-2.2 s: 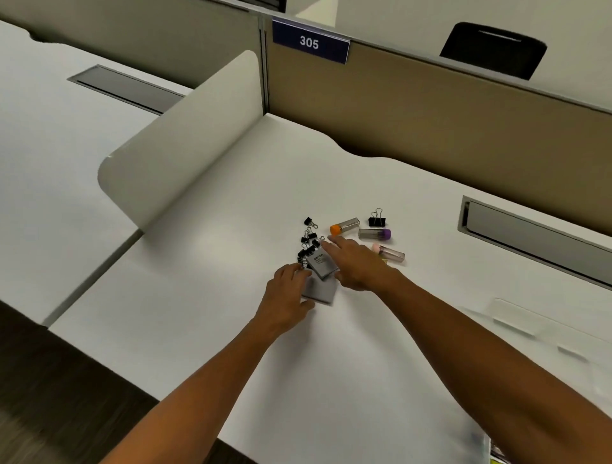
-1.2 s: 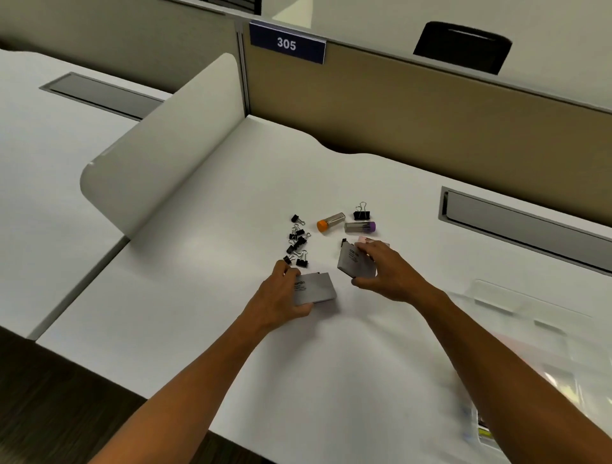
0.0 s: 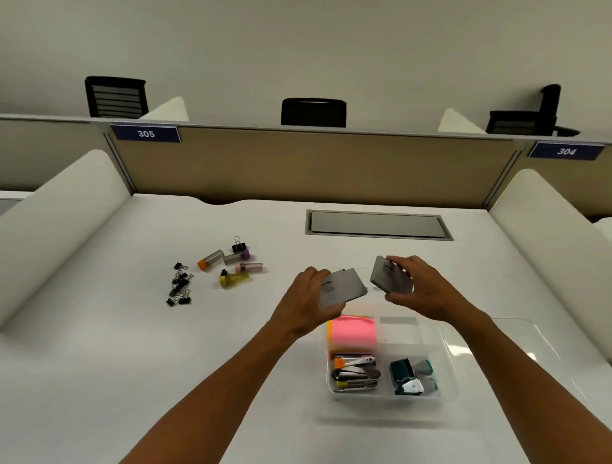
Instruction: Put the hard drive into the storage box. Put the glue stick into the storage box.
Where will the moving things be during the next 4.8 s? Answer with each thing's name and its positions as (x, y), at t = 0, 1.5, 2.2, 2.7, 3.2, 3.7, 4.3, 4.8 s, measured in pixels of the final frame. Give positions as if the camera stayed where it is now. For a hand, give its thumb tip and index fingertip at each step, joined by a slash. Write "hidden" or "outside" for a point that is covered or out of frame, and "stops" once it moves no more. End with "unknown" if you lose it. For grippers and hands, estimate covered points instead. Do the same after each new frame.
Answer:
gray hard drive: (341, 287) (408, 331) hidden hidden hidden hidden hidden hidden
gray hard drive: (391, 276) (431, 302) (401, 328) (401, 329) (394, 325) stops
left hand: (345, 306)/(330, 273) (396, 309)/(395, 298) (344, 304)/(345, 287) (326, 307)/(326, 293) (278, 307)/(280, 293) (220, 308)/(221, 294) (230, 287)/(223, 270) (237, 287)/(237, 276)
right hand: (387, 298)/(390, 258) (423, 321)/(428, 286) (405, 342)/(395, 320) (407, 330)/(395, 311) (333, 297)/(332, 289) (269, 293)/(267, 282) (244, 276)/(245, 257) (260, 278)/(258, 275)

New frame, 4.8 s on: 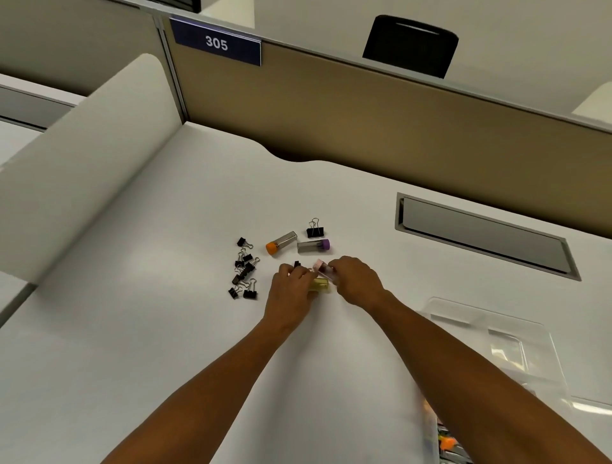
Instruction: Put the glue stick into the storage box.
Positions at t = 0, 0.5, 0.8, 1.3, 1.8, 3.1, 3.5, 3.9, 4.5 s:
yellow glue stick: (317, 285) (315, 293) (338, 297) (424, 307) (466, 331) (438, 346) stops
pink-capped glue stick: (325, 271) (350, 281) (376, 291) (467, 305) (503, 304) (435, 321) (429, 329) hidden hidden
left hand: (312, 292)/(312, 275) (316, 300)/(312, 289) (339, 305)/(338, 287) (416, 316)/(418, 294) (464, 335)/(459, 321) (398, 318)/(414, 314) (377, 319)/(385, 314) (334, 311)/(338, 303) (278, 252)/(274, 239)
right hand: (339, 284)/(336, 279) (348, 298)/(348, 280) (382, 317)/(379, 293) (472, 331)/(469, 309) (511, 329)/(512, 307) (466, 340)/(455, 329) (441, 324)/(442, 320) (400, 293)/(400, 281) (329, 264)/(328, 244)

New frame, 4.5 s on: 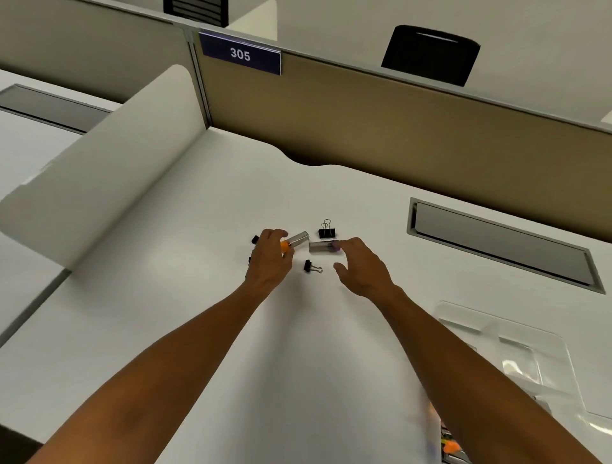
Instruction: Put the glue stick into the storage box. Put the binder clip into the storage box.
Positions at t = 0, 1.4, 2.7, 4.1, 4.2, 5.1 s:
orange-capped glue stick: (295, 240) (346, 245) (466, 334) (440, 314) stops
purple-capped glue stick: (324, 246) (424, 260) (509, 328) (442, 324) (440, 323) (450, 325)
left hand: (289, 249)/(286, 237) (339, 246)/(341, 246) (453, 335)/(453, 331) (442, 331)/(450, 291) (442, 334)/(446, 296) (281, 301)/(276, 278)
right hand: (337, 263)/(338, 244) (425, 267)/(427, 263) (510, 331)/(516, 321) (445, 337)/(449, 323) (444, 338)/(447, 327) (324, 296)/(325, 272)

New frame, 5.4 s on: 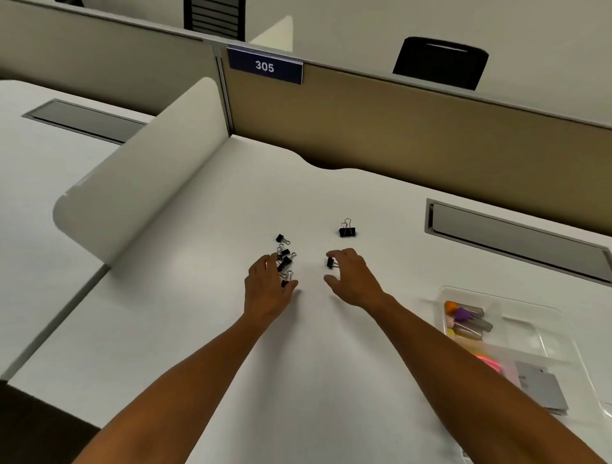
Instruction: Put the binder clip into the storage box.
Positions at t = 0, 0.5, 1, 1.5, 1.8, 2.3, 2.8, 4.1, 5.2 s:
small black binder clip: (331, 262) (329, 260) (303, 255) (306, 255) (309, 255) (312, 254) (339, 263) (538, 338) (526, 332)
bunch of black binder clips: (284, 258) (281, 257) (260, 252) hidden hidden hidden (256, 269) (466, 304) (520, 328)
left hand: (295, 282)/(275, 258) (282, 263)/(276, 257) (258, 249)/(265, 243) (278, 275)/(274, 271) (280, 276)/(272, 278) (266, 269)/(260, 279) (244, 242)/(256, 268) (473, 272)/(501, 290) (526, 288)/(522, 312)
right hand: (327, 276)/(329, 254) (328, 264)/(329, 260) (301, 256)/(295, 250) (281, 266)/(285, 260) (295, 259)/(293, 266) (306, 258)/(304, 258) (331, 260)/(329, 252) (550, 324)/(546, 309) (588, 328)/(568, 324)

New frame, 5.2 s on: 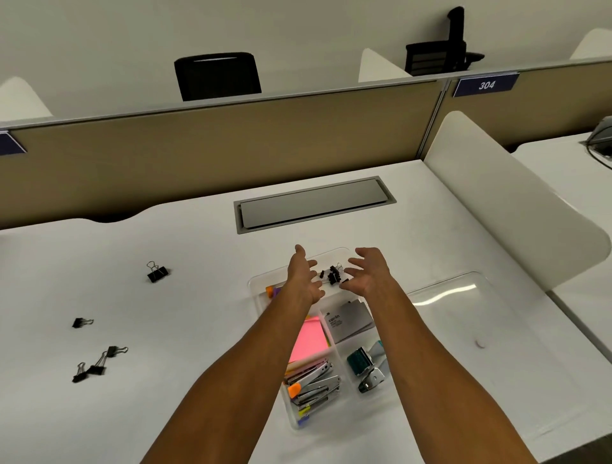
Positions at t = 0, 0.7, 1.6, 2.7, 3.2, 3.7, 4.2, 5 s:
large black binder clip: (158, 274) (158, 274) (158, 274) (158, 283) (146, 325) (130, 338) (118, 335) (100, 331)
bunch of black binder clips: (97, 366) (97, 366) (97, 366) (112, 354) (93, 354) (51, 386) (10, 406) (3, 417)
left hand: (302, 247)/(319, 264) (234, 256)/(262, 261) (77, 354)/(69, 347) (108, 359)/(114, 351) (84, 366)/(97, 353) (37, 384)/(45, 369) (15, 390)/(16, 383) outside
right hand: (354, 253)/(349, 255) (286, 249)/(278, 248) (133, 282)/(137, 283) (153, 290)/(156, 276) (136, 317)/(136, 321) (101, 330)/(103, 334) (79, 323)/(83, 307) (74, 326)/(71, 334)

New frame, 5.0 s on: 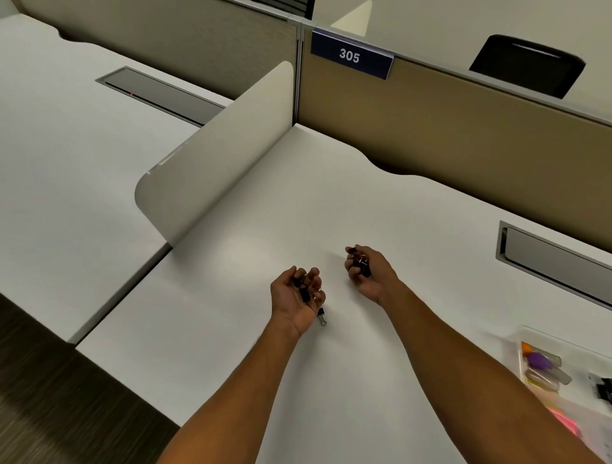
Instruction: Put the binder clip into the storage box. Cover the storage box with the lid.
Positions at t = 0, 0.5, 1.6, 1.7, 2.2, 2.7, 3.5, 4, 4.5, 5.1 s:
large black binder clip: (361, 266) (381, 295) (445, 334) (451, 336) (511, 359) (595, 405) outside stops
bunch of black binder clips: (303, 289) (322, 296) hidden hidden (469, 328) (575, 379) outside stops
small black binder clip: (357, 255) (385, 288) (458, 329) (465, 331) (532, 362) outside hidden hidden hidden hidden
left hand: (299, 270)/(301, 277) (325, 279)/(334, 280) (335, 316)/(339, 324) (347, 319)/(356, 324) (481, 310)/(490, 323) (593, 347)/outside outside outside (590, 407)/(597, 399) (523, 434)/(517, 392)
right hand: (352, 250)/(346, 254) (380, 279)/(371, 278) (469, 303)/(438, 310) (478, 306)/(447, 313) (546, 330)/(505, 331) outside/(610, 386) outside outside outside outside

